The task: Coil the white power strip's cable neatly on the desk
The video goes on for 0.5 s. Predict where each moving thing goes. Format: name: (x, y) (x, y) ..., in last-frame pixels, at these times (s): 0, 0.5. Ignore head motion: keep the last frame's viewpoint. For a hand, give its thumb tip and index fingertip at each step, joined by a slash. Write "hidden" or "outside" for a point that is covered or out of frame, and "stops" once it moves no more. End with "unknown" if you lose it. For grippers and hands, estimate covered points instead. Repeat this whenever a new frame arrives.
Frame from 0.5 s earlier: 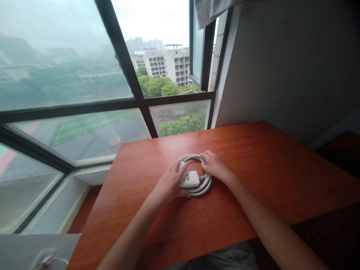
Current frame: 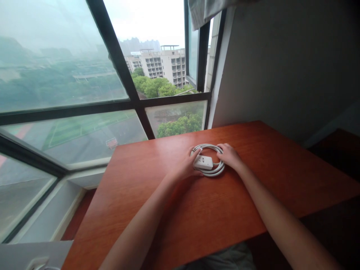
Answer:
white power strip with coiled cable: (206, 160) (221, 153)
left hand: (202, 177)/(201, 149) (213, 165)/(211, 144)
right hand: (219, 153)/(216, 148) (234, 147)/(236, 142)

